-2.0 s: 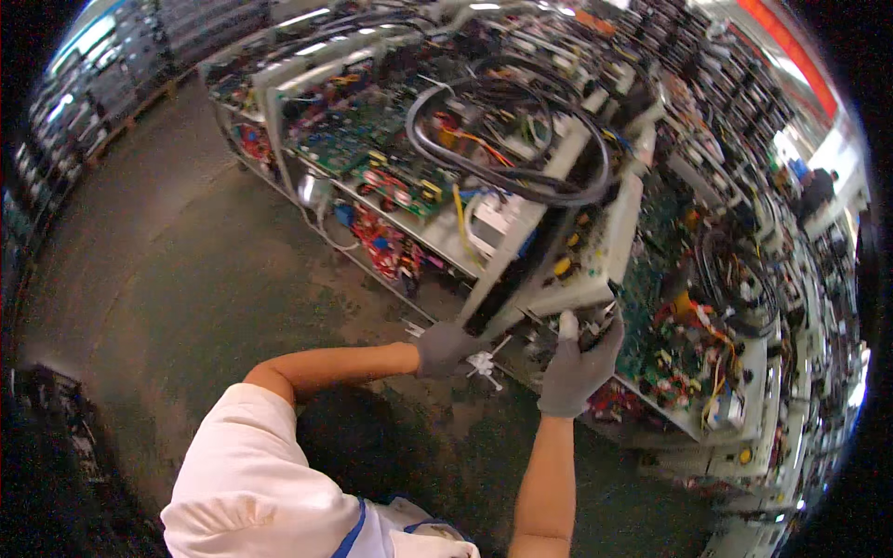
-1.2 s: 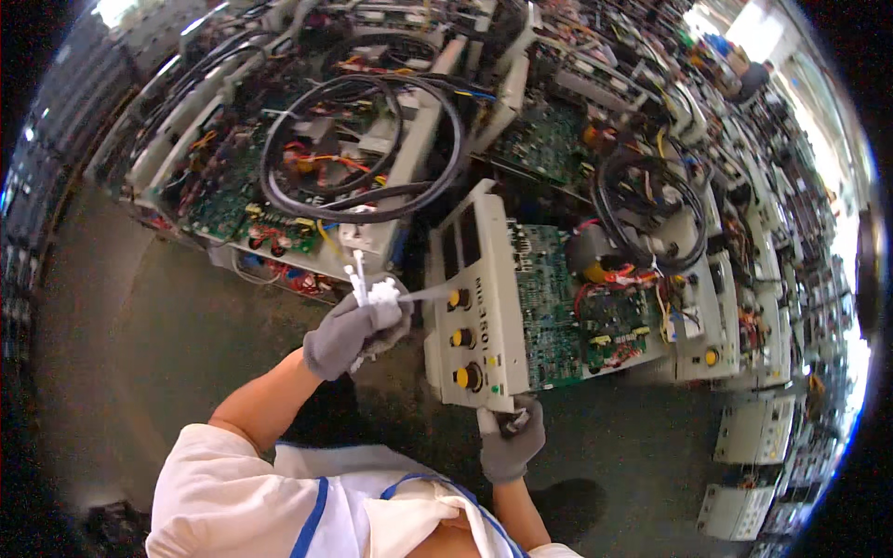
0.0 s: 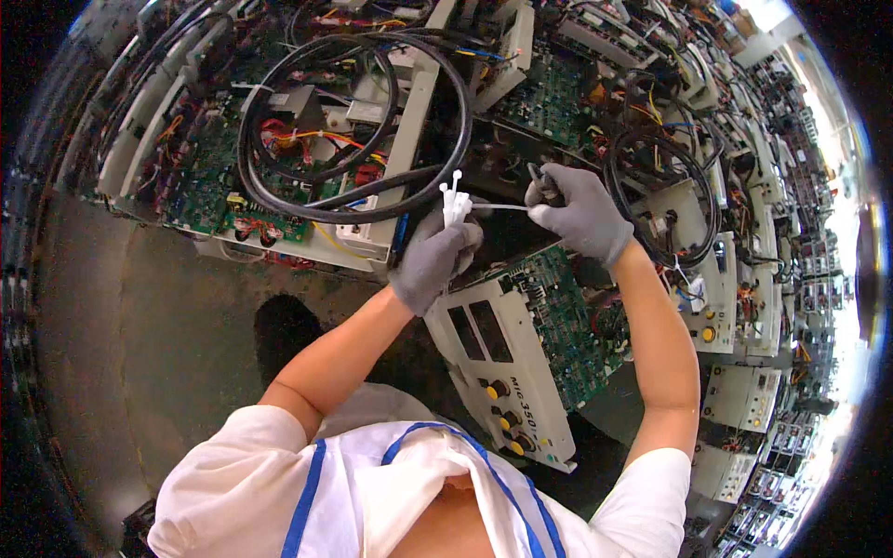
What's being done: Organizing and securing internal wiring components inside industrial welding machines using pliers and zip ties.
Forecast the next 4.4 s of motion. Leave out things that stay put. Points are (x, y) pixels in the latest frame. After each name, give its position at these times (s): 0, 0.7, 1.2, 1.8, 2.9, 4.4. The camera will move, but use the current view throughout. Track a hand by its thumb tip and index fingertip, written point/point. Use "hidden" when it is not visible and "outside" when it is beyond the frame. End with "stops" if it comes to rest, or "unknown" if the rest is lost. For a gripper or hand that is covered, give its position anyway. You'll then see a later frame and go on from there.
bunch of white zip ties: (455, 216) (464, 192) (461, 158) (544, 164) stops
black-handled pliers: (544, 188) (502, 168) (585, 168) (624, 136) (605, 125) (606, 127)
single white zip tie: (500, 206) (485, 188) (541, 131) (568, 125) (555, 128) (569, 137)
left hand: (479, 227)/(495, 221) (472, 194)/(481, 198) (478, 154)/(474, 156) (535, 171)/(534, 144) (530, 147)/(537, 133) (531, 149)/(538, 133)
right hand: (538, 211)/(541, 201) (491, 192)/(493, 180) (579, 124)/(579, 130) (601, 125)/(605, 127) (583, 125)/(591, 121) (585, 135)/(594, 138)

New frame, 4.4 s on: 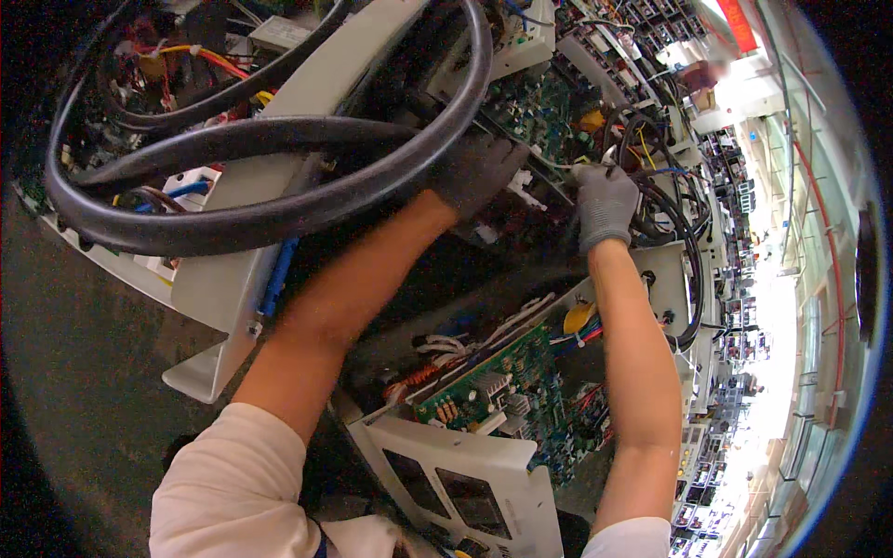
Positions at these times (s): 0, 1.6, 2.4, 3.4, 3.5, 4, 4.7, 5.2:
bunch of white zip ties: (520, 186) (453, 143) (447, 124) (441, 151) (436, 149) (444, 162) (445, 178) (445, 177)
black-handled pliers: (608, 162) hidden (516, 148) (499, 151) stops
single white zip tie: (555, 163) (500, 148) (485, 131) (478, 136) (473, 133) (477, 136) (476, 132) (476, 128)
left hand: (504, 167)/(519, 148) (450, 152)/(448, 119) (436, 129)/(438, 107) (460, 123)/(450, 137) (453, 121)/(444, 135) (459, 124)/(450, 140) (464, 118)/(459, 118) (459, 114)/(450, 136)
right hand: (581, 166)/(586, 171) (546, 164)/(545, 169) (492, 147)/(506, 151) (483, 152)/(494, 144) stops

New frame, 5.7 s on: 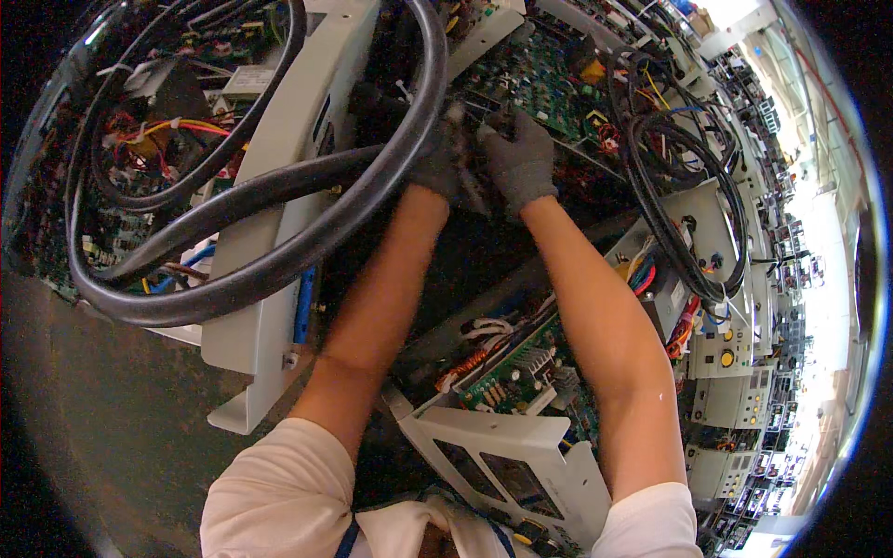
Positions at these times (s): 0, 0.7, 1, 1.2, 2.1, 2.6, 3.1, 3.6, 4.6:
bunch of white zip ties: (460, 167) (464, 171) (438, 124) (433, 119) (460, 173) (466, 178) (470, 174) (463, 169) (418, 82)
black-handled pliers: (507, 126) (503, 125) (495, 125) (488, 126) hidden hidden hidden (491, 127) (476, 161)
left hand: (452, 101)/(458, 130) (468, 104)/(475, 112) (467, 110)/(478, 117) (466, 113)/(476, 117) (451, 100)/(451, 109) (464, 100)/(462, 111) (438, 102)/(445, 111) (448, 100)/(447, 111) (468, 90)/(474, 87)
right hand: (486, 129)/(497, 123) (486, 126)/(499, 121) (476, 126)/(493, 120) (470, 133)/(486, 123) (509, 123)/(526, 113) (511, 113)/(520, 115) (505, 112)/(516, 108) (488, 132)/(499, 114) (456, 139)/(456, 132)

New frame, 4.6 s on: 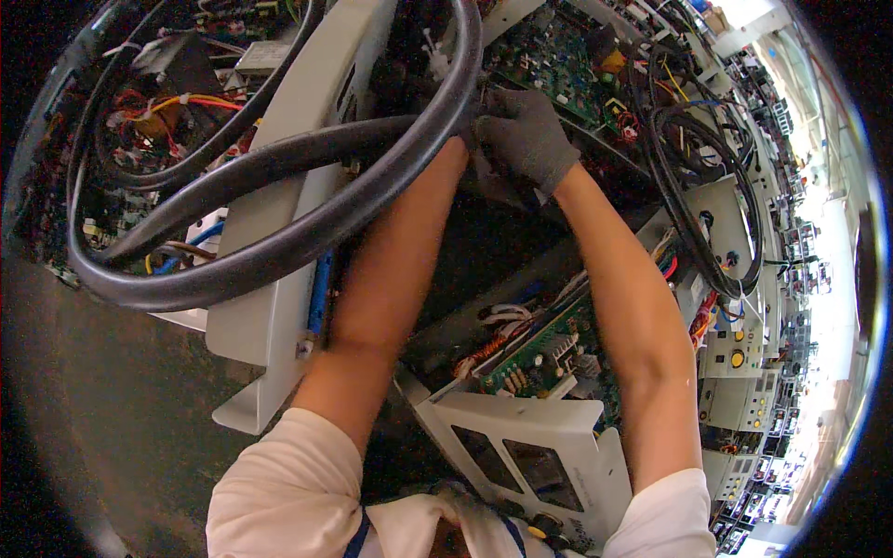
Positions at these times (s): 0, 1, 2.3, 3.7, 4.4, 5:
MIG 350 welding machine: (565, 370) (565, 370) (565, 370) (565, 370) (611, 418) (616, 338)
bunch of white zip ties: (440, 67) (435, 79) (479, 177) (464, 152) (373, 385) (376, 336)
black-handled pliers: (500, 146) (502, 159) (586, 59) (529, 77) (639, 414) (621, 152)
left hand: (491, 76)/(497, 74) (476, 88)/(484, 83) (483, 114)/(494, 117) (468, 110)/(472, 123) (391, 376)/(400, 370) (376, 345)/(370, 329)
right hand: (481, 123)/(480, 117) (500, 87)/(500, 99) (562, 68)/(566, 74) (546, 72)/(545, 68) (603, 480)/(622, 425) (561, 198)/(581, 172)

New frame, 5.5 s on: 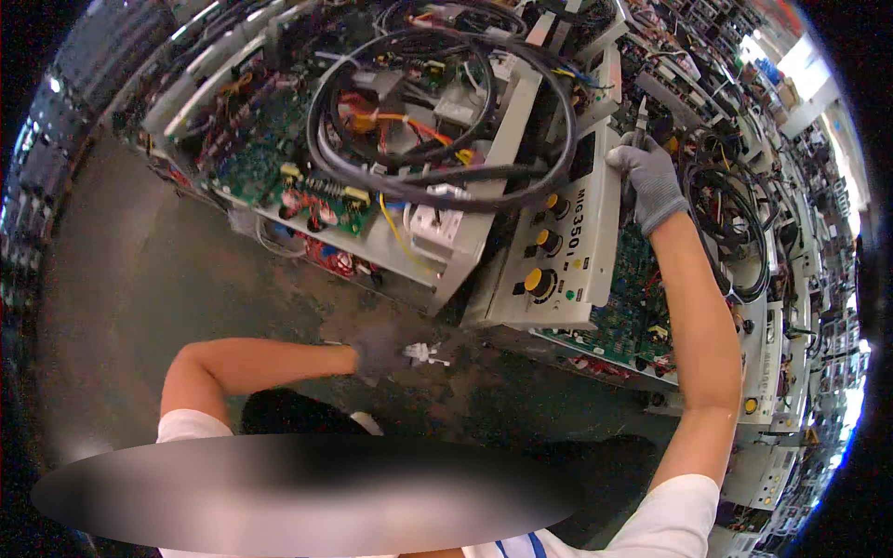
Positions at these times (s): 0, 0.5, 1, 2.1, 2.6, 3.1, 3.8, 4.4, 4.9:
MIG 350 welding machine: (628, 279) (659, 252) (636, 302) (315, 175) stops
bunch of white zip ties: (416, 354) (378, 332) (338, 306) (227, 267) (206, 271) (217, 280) (222, 203) (235, 205) (227, 201)
black-handled pliers: (638, 139) (609, 169) (628, 188) (249, 276) (230, 298) (247, 290) (256, 266) (275, 237) (262, 222)
single white zip tie: hidden hidden hidden (243, 256) (208, 289) (229, 282) (239, 221) (252, 208) (248, 201)
left hand: (414, 359)/(426, 336) (391, 321)/(404, 308) (333, 274)/(341, 272) (228, 270)/(240, 278) (210, 270)/(214, 276) (216, 289)/(226, 272) (221, 213)/(223, 177) (232, 215)/(234, 178) (229, 209)/(226, 180)
right hand: (610, 150)/(618, 145) (607, 173)/(627, 158) (609, 204)/(613, 170) (253, 247)/(260, 243) (231, 270)/(235, 267) (233, 282)/(242, 276) (248, 245)/(257, 244) (262, 225)/(272, 222) (250, 213)/(263, 211)

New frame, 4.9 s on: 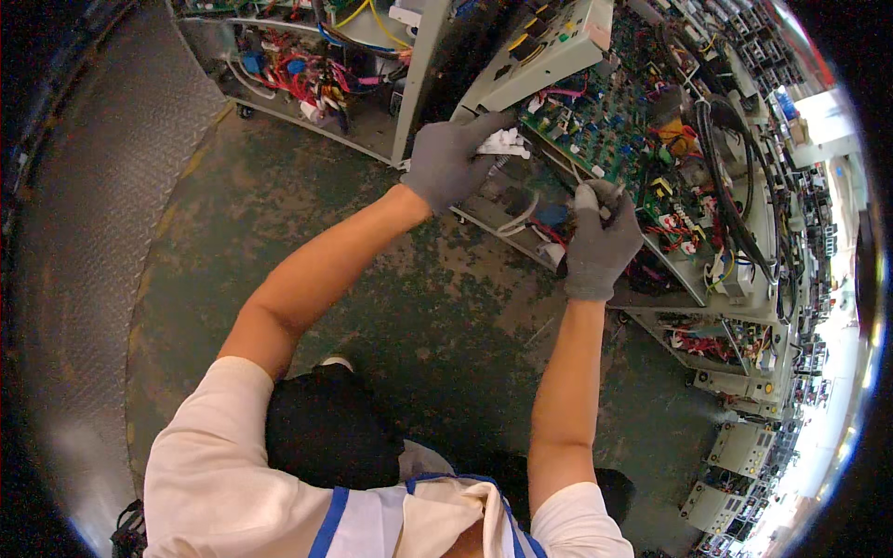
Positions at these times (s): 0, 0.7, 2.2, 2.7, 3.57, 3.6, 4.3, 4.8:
bunch of white zip ties: (500, 144) (499, 172) (511, 158) (501, 160) (501, 195) (502, 192) (487, 175) (471, 131)
black-handled pliers: (608, 206) (578, 194) (559, 193) (552, 199) (545, 229) (546, 227) (556, 211) (552, 229)
single white zip tie: (565, 165) (539, 146) hidden (530, 144) (522, 167) (522, 166) (527, 148) (533, 156)
left hand: (492, 155)/(512, 117) (496, 167)/(508, 134) (501, 172)/(518, 143) (496, 173)/(514, 141) (496, 167)/(521, 144) (497, 166)/(522, 142) (498, 171)/(512, 136) (509, 138)/(504, 132)
right hand: (590, 188)/(594, 189) (548, 169)/(558, 165) (538, 174)/(541, 161) (535, 171)/(539, 161) (534, 190)/(536, 183) (535, 193)/(536, 186) (546, 177)/(544, 177) (548, 183)/(553, 177)

